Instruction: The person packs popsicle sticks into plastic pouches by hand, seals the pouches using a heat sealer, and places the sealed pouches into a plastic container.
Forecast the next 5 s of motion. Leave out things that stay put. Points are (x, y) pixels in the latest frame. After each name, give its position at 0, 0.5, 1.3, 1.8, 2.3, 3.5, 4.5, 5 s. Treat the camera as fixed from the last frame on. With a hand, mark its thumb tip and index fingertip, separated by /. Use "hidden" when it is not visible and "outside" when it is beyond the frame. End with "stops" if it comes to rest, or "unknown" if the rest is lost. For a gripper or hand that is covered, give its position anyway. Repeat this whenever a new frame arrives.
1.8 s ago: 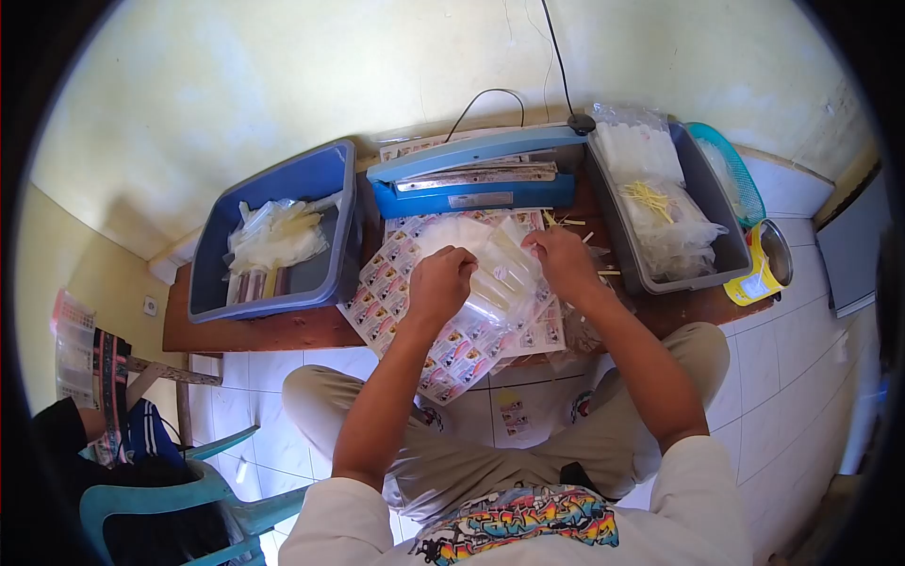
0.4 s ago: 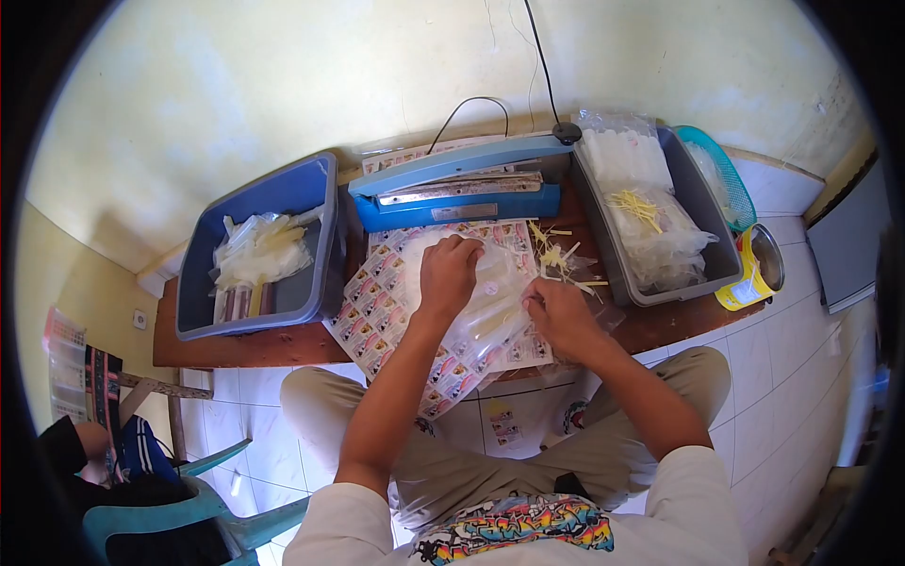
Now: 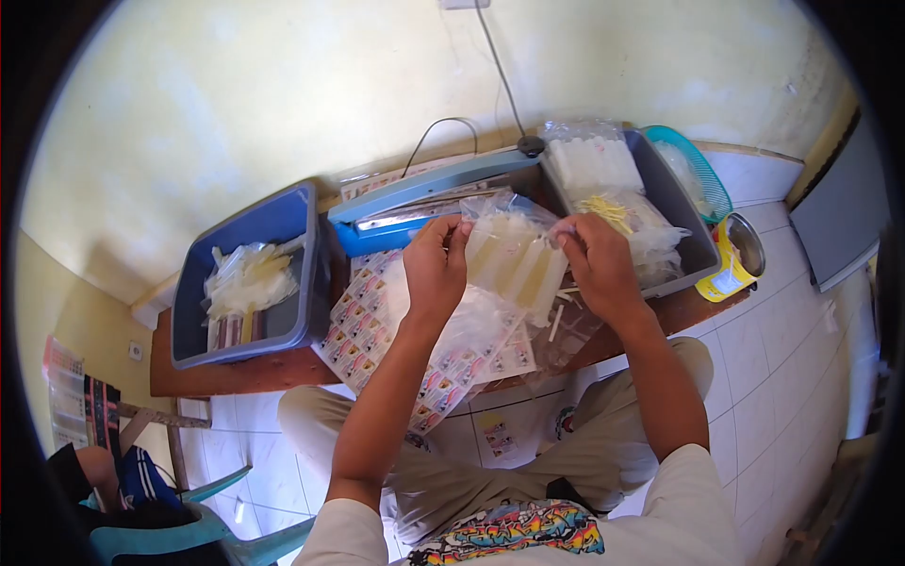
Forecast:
clear pouch filled with yellow popsicle sticks: (511, 260) (632, 204) (622, 210) (626, 216) (624, 217) stops
clear plastic pouch: hidden hidden hidden hidden hidden (442, 294) (444, 307) (437, 313)
left hand: (467, 221)/(464, 221) (592, 176)/(594, 181) (596, 207)/(576, 188) (618, 208)/(606, 183) (618, 210)/(604, 183) (440, 321)/(436, 298) (432, 323)/(423, 293) (416, 311)/(388, 272)
right hand: (563, 238)/(562, 231) (657, 159)/(654, 156) (644, 198)/(648, 174) (637, 206)/(634, 185) (637, 205)/(636, 186) (469, 319)/(460, 296) (466, 300)/(465, 293) (463, 293)/(465, 286)

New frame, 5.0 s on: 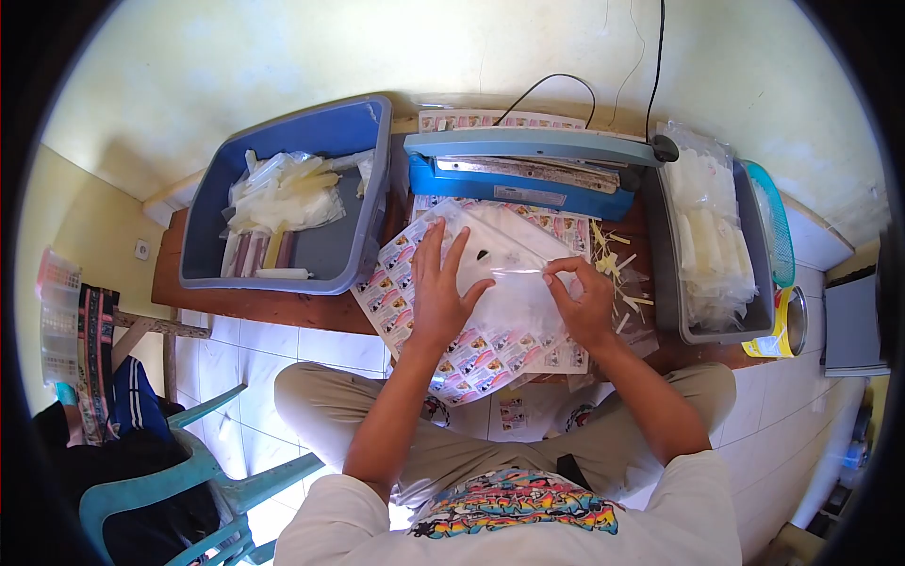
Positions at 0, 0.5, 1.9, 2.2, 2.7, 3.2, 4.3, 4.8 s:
clear plastic pouch: (512, 293) (513, 300) (533, 274) (536, 287) (545, 285) (528, 293) (516, 290) (516, 290)
left hand: (487, 282)/(469, 232) (471, 292)/(480, 279) (538, 299)/(527, 280) (519, 293)/(523, 285) (527, 310)/(534, 299) (481, 295)/(497, 281) (511, 330)/(521, 311) (304, 229)/(303, 218)
right hand: (547, 279)/(551, 272) (548, 282)/(557, 265) (529, 311)/(538, 294) (534, 326)/(540, 306) (563, 312)/(564, 301) (577, 313)/(569, 303) (559, 349)/(567, 316) (392, 260)/(392, 230)

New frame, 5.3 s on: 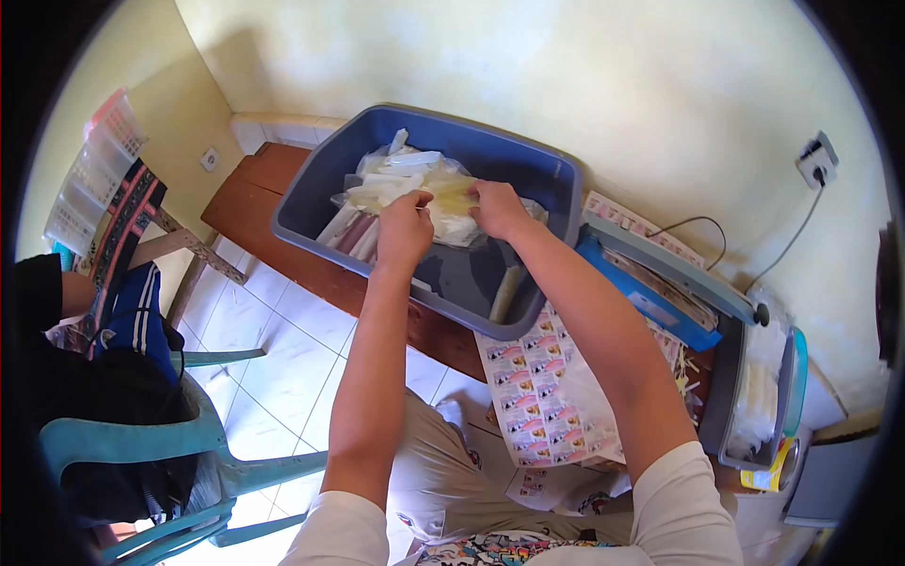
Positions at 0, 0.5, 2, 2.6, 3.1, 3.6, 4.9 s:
pale yellow popsicle stick: hidden hidden (626, 391) (634, 410) (628, 406) (615, 403) (609, 352)
left hand: (424, 208)/(428, 195) (434, 233)/(433, 218) (605, 409)/(617, 385) (611, 402)/(610, 398) (625, 391)/(622, 389) (618, 406)/(625, 392) (598, 400)/(629, 386)
right hand: (470, 208)/(470, 189) (480, 213)/(476, 207) (637, 410)/(648, 399) (653, 427)/(662, 418) (642, 418)/(651, 411) (625, 419)/(640, 404) (653, 410)/(658, 384)

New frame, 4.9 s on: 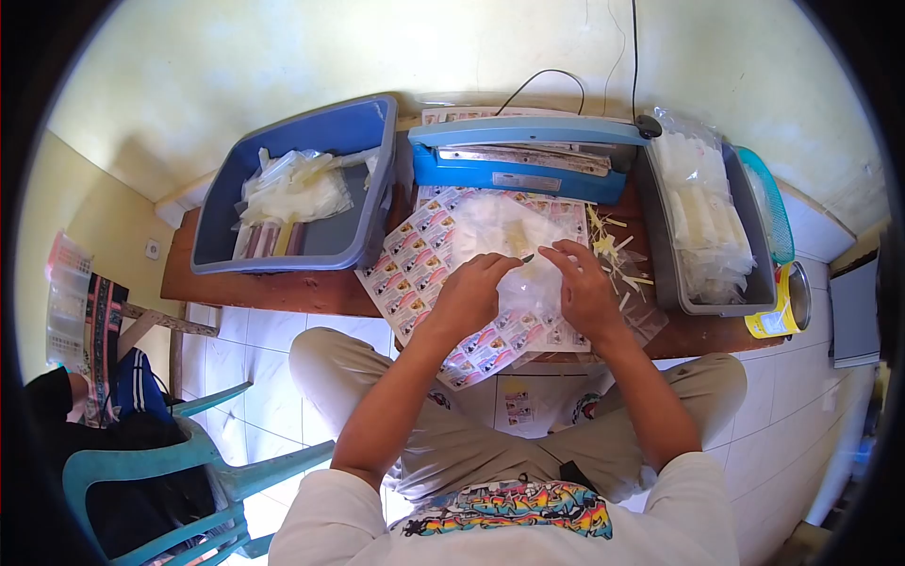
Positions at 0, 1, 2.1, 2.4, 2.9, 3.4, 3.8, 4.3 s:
clear plastic pouch: (523, 270) (475, 237) (475, 237) (475, 237) (475, 237) (475, 237) (475, 237) (525, 264)
yellow popsicle stick: (284, 238) (284, 238) (284, 238) (284, 243) (276, 216) (276, 174) (393, 144) (551, 263)
left hand: (489, 291)/(517, 264) (308, 225)/(304, 208) (264, 244)/(267, 238) (264, 246)/(268, 237) (280, 231)/(274, 223) (296, 194)/(294, 190) (399, 183)/(409, 164) (517, 315)/(517, 278)
right hand: (565, 280)/(546, 249) (400, 262)/(383, 213) (292, 227)/(289, 227) (292, 227)/(291, 227) (286, 203)/(274, 207) (294, 173)/(277, 161) (406, 152)/(406, 127) (556, 279)/(554, 252)

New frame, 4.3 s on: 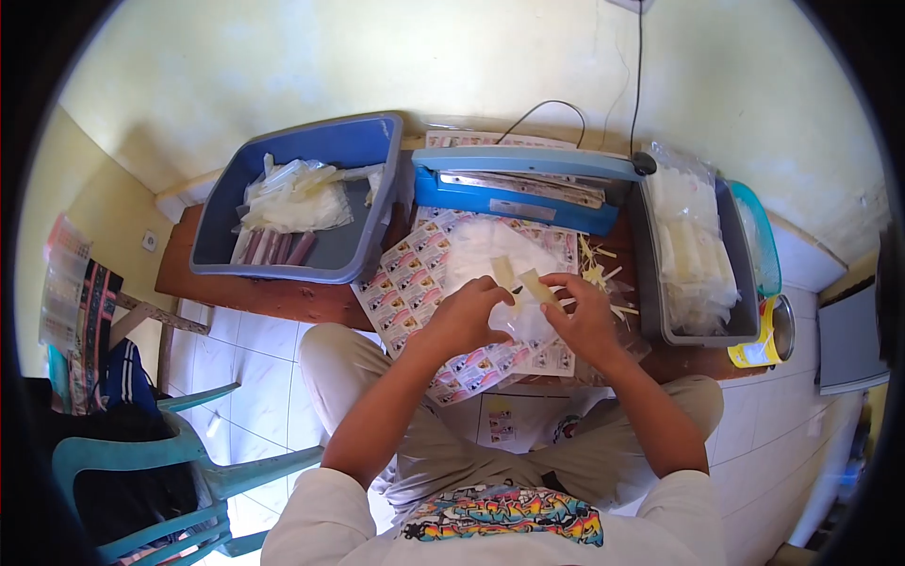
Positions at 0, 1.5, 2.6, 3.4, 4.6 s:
yellow popsicle stick: (540, 291) (524, 295) (523, 281) hidden hidden
left hand: (505, 338)/(507, 303) (517, 309)/(511, 289) (489, 299)/(504, 264) (254, 235)/(256, 214) (243, 250)/(249, 232)
right hand: (545, 306)/(544, 281) (528, 330)/(529, 302) (554, 304)/(547, 264) (289, 216)/(273, 191) (274, 236)/(271, 227)

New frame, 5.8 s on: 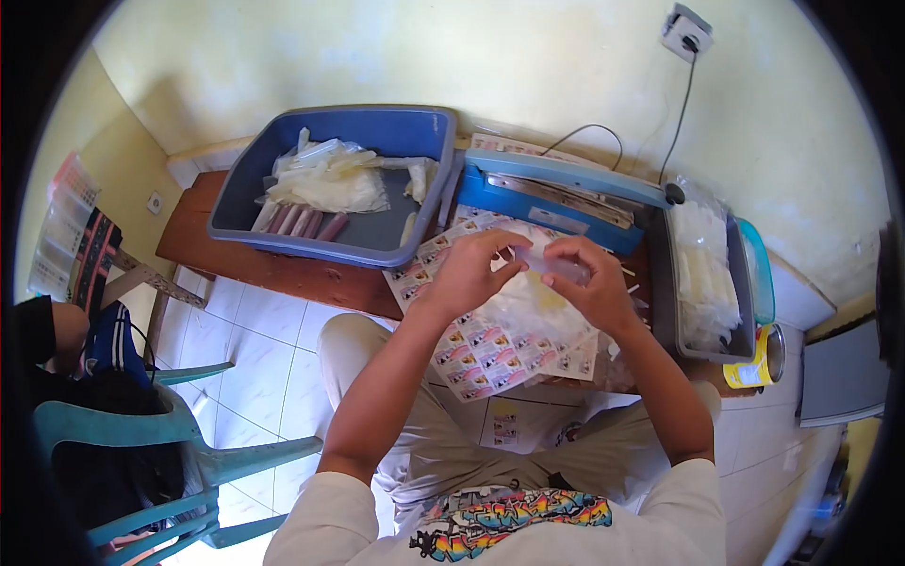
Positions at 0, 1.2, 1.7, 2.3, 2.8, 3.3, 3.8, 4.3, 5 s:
clear plastic pouch: (537, 303) (532, 285) (537, 282) (535, 293) (534, 293) (538, 287) (527, 289) stops
pale yellow popsicle stick: (537, 293) (532, 267) (533, 268) (536, 274) (536, 272) (546, 272) (537, 267) hidden hidden
yellow popsicle stick: (550, 294) (546, 263) (545, 267) (552, 274) (551, 272) (560, 272) (549, 266) hidden hidden
pale purple popsicle stick: (552, 265) (577, 291) (563, 284) (563, 279) (564, 276) (568, 274) (565, 266) hidden hidden
left hand: (522, 266)/(527, 241) (553, 295)/(554, 289) (539, 300)/(539, 264) (543, 312)/(541, 262) (529, 309)/(542, 264) (547, 311)/(550, 259) (511, 248)/(502, 228) (313, 184)/(316, 175) (304, 210)/(310, 199)
right hand: (553, 277)/(551, 252) (571, 304)/(578, 287) (565, 315)/(571, 295) (562, 309)/(572, 276) (564, 305)/(570, 273) (570, 303)/(579, 266) (547, 290)/(554, 247) (358, 203)/(351, 168) (343, 220)/(339, 220)

